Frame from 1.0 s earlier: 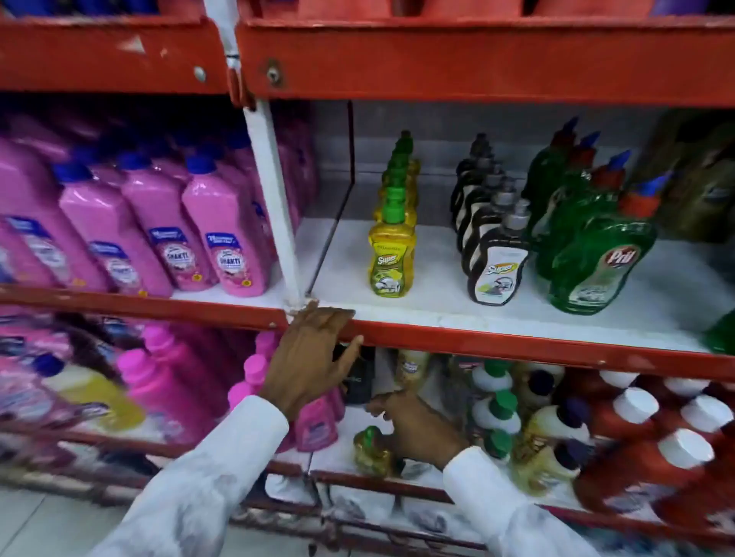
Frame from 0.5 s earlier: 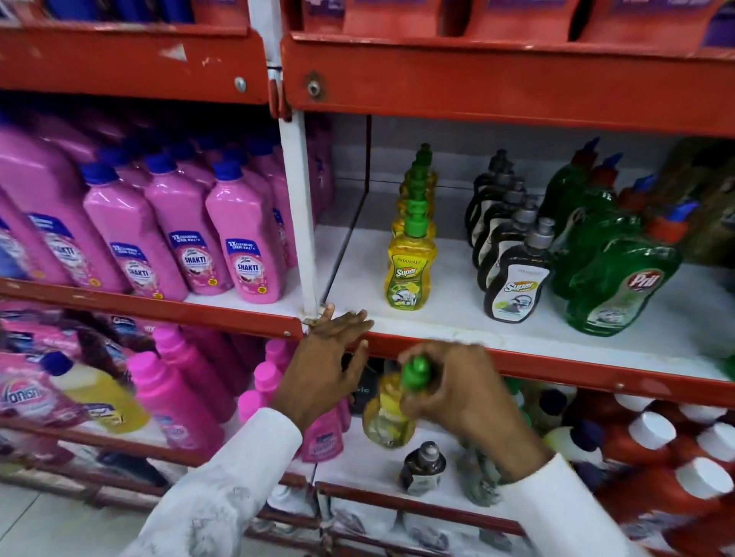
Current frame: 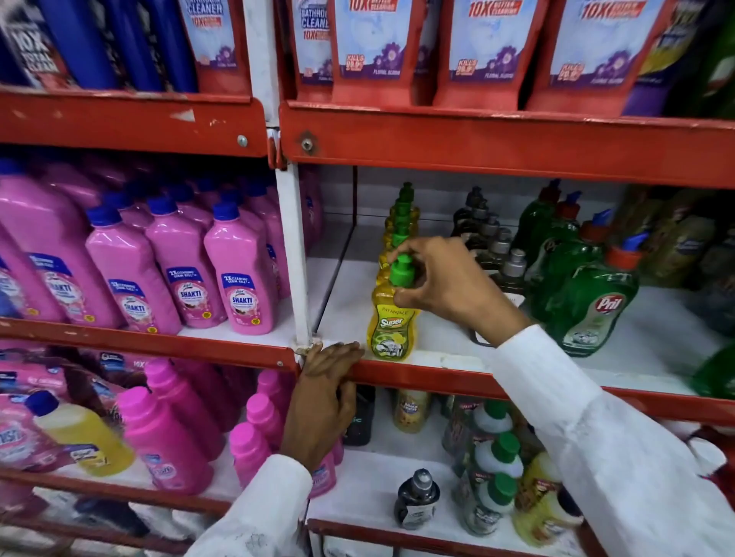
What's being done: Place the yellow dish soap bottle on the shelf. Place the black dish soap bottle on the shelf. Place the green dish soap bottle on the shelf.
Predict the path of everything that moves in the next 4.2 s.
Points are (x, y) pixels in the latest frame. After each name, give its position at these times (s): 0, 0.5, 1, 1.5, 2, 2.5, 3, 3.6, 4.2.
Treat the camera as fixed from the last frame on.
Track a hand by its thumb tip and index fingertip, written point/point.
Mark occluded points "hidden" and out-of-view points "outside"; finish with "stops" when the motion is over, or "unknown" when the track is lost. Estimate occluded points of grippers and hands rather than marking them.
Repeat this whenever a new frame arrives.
black dish soap bottle with grey cap: (416, 501) (416, 501) (418, 502) (492, 427) (518, 336) (513, 329) stops
green Pril dish soap bottle: (719, 373) (719, 373) (719, 373) (719, 373) (719, 373) (719, 373) outside (660, 328) (625, 334)
left hand: (346, 383)/(364, 349) (380, 399)/(378, 358) (405, 417)/(393, 359) (426, 408)/(443, 363) (440, 415)/(447, 363) (509, 431)/(510, 382) (562, 424)/(571, 377) (556, 417)/(570, 377) (602, 377)/(582, 334)
right hand: (392, 303)/(389, 266) (417, 318)/(423, 277) (420, 500)/(412, 476) (494, 423)/(504, 384) (513, 311)/(523, 278) (535, 341)/(550, 298) (718, 364)/outside (609, 331)/(669, 322) (622, 381)/(629, 342)

